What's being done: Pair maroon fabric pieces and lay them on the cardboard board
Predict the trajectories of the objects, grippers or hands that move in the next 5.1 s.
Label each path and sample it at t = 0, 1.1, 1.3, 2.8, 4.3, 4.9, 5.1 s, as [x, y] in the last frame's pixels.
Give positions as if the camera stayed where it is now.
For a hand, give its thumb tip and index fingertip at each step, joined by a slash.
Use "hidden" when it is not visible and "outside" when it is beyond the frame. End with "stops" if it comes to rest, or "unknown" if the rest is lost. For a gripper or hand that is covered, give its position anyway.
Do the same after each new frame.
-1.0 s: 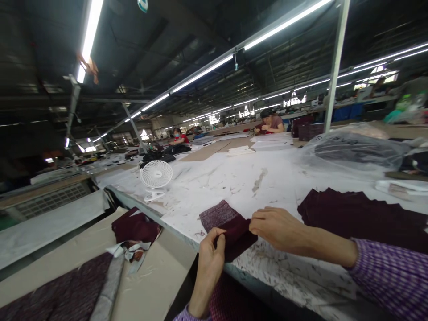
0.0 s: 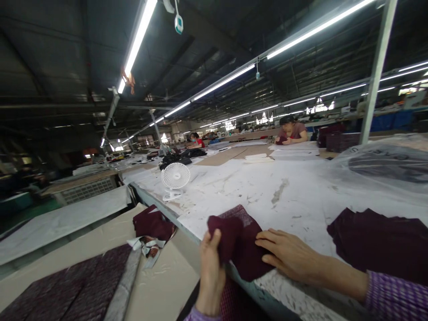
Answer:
maroon fabric piece: [226, 234] [320, 307] [323, 304] [317, 309] [317, 306] [409, 260] outside
maroon fabric piece: [249, 245] [249, 245] [249, 245] [249, 245] [249, 245] [245, 235] [246, 237]
left hand: [215, 230]/[217, 229] [292, 253]/[293, 245] [296, 253]/[304, 256] [270, 258]/[277, 265] [267, 288]/[261, 264] [246, 249]/[245, 254] [235, 233]/[232, 238]
right hand: [264, 254]/[255, 246] [315, 268]/[293, 243] [316, 256]/[302, 246] unknown

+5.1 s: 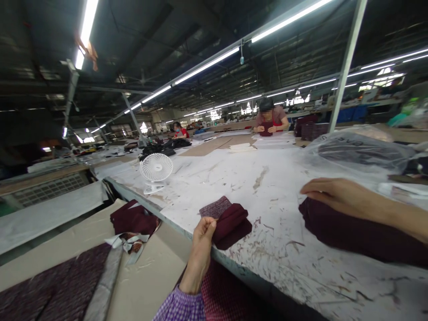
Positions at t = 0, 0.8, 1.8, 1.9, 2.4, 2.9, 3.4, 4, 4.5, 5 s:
maroon fabric piece: [229, 224] [160, 221] [293, 266] [294, 266] [296, 266] [295, 267] [293, 268] [286, 268] [283, 270] [282, 272]
left hand: [218, 221]/[216, 226] [150, 226]/[146, 221] [270, 230]/[276, 232] [271, 230]/[277, 233] [271, 230]/[277, 234] [274, 231]/[279, 234] [260, 234]/[267, 238] [251, 241]/[257, 243] [242, 239]/[247, 246] [235, 235]/[242, 234]

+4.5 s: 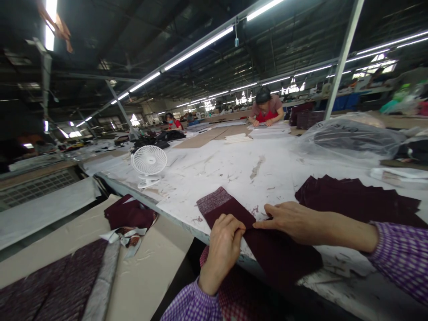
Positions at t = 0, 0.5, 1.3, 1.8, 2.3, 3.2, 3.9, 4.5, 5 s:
maroon fabric piece: [284, 256] [283, 258] [358, 212] [364, 201] stops
maroon fabric piece: [221, 209] [221, 209] [224, 209] [224, 215] [147, 245] [277, 251] [277, 240] stops
left hand: [241, 228]/[246, 234] [233, 224]/[240, 223] [235, 227]/[241, 230] [221, 215]/[222, 219] [146, 223]/[153, 223] [250, 214]/[248, 203] [260, 213]/[265, 212] [257, 212]/[264, 211] [257, 213]/[267, 214]
right hand: [283, 222]/[253, 225] [271, 226]/[243, 228] [354, 184]/[351, 170] [238, 220]/[236, 222] [234, 224]/[227, 217] [266, 229]/[255, 207] [274, 206]/[270, 208] [270, 205]/[271, 208] [281, 204]/[269, 205]

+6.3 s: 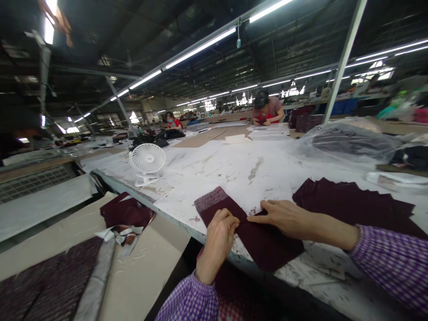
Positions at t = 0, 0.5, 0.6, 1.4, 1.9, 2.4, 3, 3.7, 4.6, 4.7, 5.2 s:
maroon fabric piece: [270, 243] [269, 246] [268, 245] [275, 243] [356, 216] [359, 200] stops
maroon fabric piece: [217, 207] [217, 207] [217, 207] [217, 207] [220, 207] [207, 212] [220, 222] [274, 245] stops
left hand: [236, 221]/[242, 226] [230, 224]/[235, 221] [229, 223]/[236, 224] [237, 233]/[230, 223] [225, 220]/[229, 223] [190, 210]/[191, 210] [211, 227]/[211, 229] [252, 216]/[257, 213] [256, 214]/[259, 217] [257, 215]/[260, 215] [255, 215]/[264, 216]
right hand: [273, 216]/[247, 219] [266, 214]/[243, 221] [266, 214]/[243, 220] [265, 223]/[257, 216] [341, 183]/[338, 165] [228, 217]/[227, 216] [236, 194]/[230, 208] [267, 221]/[249, 203] [273, 206]/[271, 210] [272, 207]/[270, 210] [273, 212]/[270, 214]

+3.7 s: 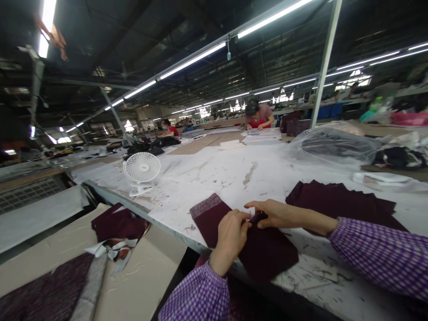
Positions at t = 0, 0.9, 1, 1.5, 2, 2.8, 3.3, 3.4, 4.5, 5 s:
maroon fabric piece: [267, 250] [270, 247] [271, 248] [271, 249] [270, 249] [264, 250] [264, 250] [264, 251] [337, 215] [342, 209]
maroon fabric piece: [210, 218] [210, 218] [210, 218] [210, 218] [210, 218] [210, 218] [210, 218] [210, 218] [213, 213] [193, 216]
left hand: [247, 221]/[251, 218] [250, 219]/[254, 222] [251, 220]/[255, 220] [250, 220]/[259, 221] [246, 222]/[253, 225] [233, 229]/[237, 230] [227, 229]/[232, 227] [228, 229]/[233, 229] [216, 223]/[220, 226] [176, 218]/[179, 214]
right hand: [261, 225]/[244, 208] [267, 211]/[265, 214] [265, 211]/[264, 215] [267, 216]/[265, 218] [267, 217]/[257, 221] [268, 222]/[242, 225] [262, 220]/[236, 228] [262, 219]/[236, 228] [317, 189]/[312, 174] [221, 224]/[219, 219]

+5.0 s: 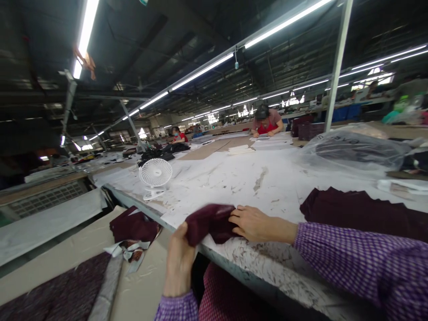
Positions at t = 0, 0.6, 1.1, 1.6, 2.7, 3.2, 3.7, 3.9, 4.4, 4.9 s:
maroon fabric piece: [206, 221] [245, 268] [257, 228] [275, 255] [286, 258] [285, 256] [278, 257] stops
left hand: [189, 223]/[191, 218] [231, 239]/[236, 243] [250, 240]/[261, 244] [259, 224]/[256, 215] [266, 226]/[276, 228] [266, 227]/[277, 227] [252, 230]/[255, 235] [251, 231]/[256, 234] [239, 231]/[246, 234] [235, 232]/[240, 234]
right hand: [232, 230]/[230, 225] [248, 214]/[245, 225] [261, 211]/[253, 235] [275, 239]/[266, 227] [286, 225]/[283, 227] [286, 225]/[272, 224] [293, 232]/[271, 232] [292, 231]/[262, 230] [276, 229]/[252, 234] [267, 229]/[245, 235]

